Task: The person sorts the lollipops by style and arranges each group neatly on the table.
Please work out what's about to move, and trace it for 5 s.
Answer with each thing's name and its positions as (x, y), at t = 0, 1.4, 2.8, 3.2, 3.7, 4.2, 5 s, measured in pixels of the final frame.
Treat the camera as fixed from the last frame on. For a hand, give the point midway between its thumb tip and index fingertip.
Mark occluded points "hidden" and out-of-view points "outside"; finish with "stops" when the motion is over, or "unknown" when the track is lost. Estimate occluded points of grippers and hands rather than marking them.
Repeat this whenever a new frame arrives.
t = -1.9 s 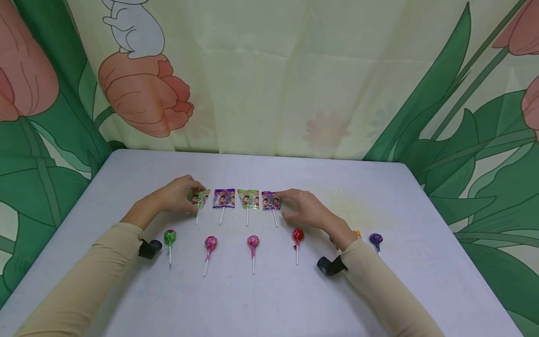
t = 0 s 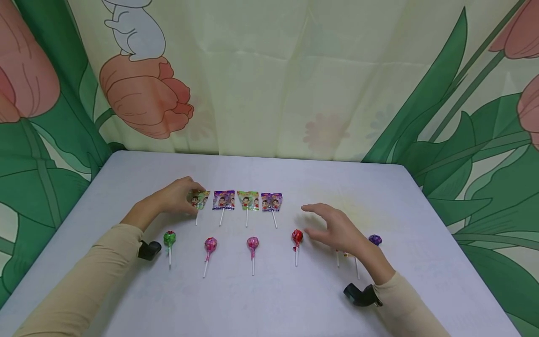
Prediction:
right hand: (307, 221) (329, 228) (355, 246) (356, 246) (356, 246) (354, 245) (354, 241)

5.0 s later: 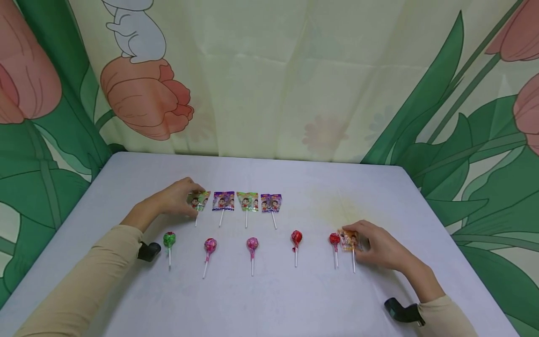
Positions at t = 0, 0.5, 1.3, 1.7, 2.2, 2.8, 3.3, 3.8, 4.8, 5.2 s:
flat lollipop in orange wrapper: (349, 241) (348, 233) (340, 222) (334, 218) (324, 215) (313, 208) (306, 202) (300, 200) (293, 204) (293, 205)
right hand: (353, 241) (351, 235) (343, 225) (335, 222) (326, 217) (316, 211) (308, 204) (301, 203) (296, 207) (296, 208)

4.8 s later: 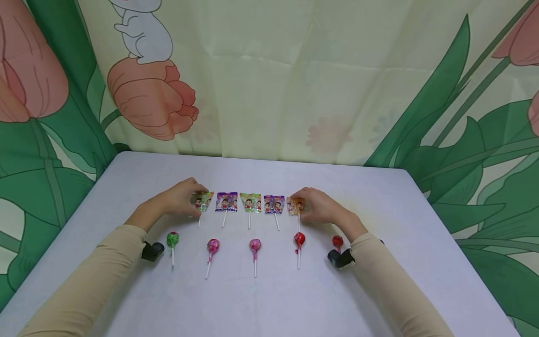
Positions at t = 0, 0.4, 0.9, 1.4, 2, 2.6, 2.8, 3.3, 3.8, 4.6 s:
left hand: (207, 204) (207, 204) (202, 203) (194, 205) (186, 215) (179, 225) (177, 228) (175, 236) (176, 239) (177, 243)
right hand: (299, 209) (299, 210) (302, 213) (297, 222) (287, 233) (263, 242) (253, 245) (229, 246) (220, 247) (214, 246)

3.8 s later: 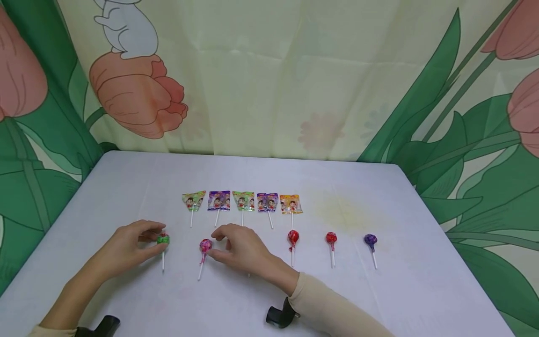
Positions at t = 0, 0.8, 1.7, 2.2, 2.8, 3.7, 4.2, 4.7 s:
round green lollipop: (163, 242) (162, 244) (173, 243) (189, 242) stops
left hand: (166, 241) (168, 245) (178, 243) (195, 244) stops

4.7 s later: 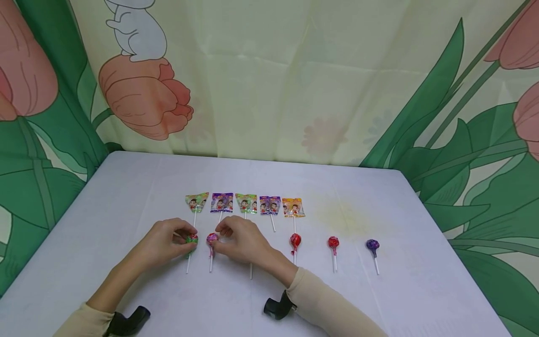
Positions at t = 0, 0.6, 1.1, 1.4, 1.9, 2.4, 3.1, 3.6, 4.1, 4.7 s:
round pink lollipop: hidden (250, 245) (250, 245) (250, 245) (251, 247) (251, 247) (250, 246) (246, 243) (240, 240) (232, 240)
right hand: (217, 240) (232, 240) (244, 240) (249, 242) (252, 247) (250, 249) (250, 248) (246, 244) (239, 241) (232, 239)

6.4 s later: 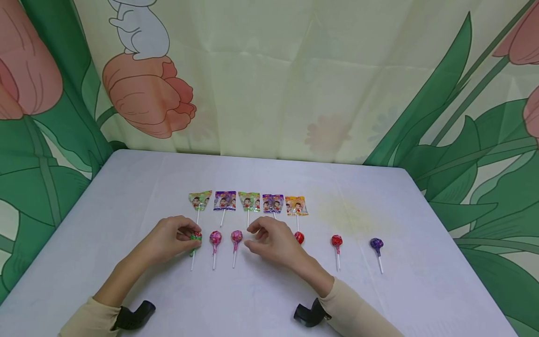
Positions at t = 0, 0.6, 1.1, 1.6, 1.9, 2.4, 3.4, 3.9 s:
right hand: (249, 240) (262, 239) (273, 237) (282, 237) (288, 237) (297, 235) (298, 239) (296, 239)

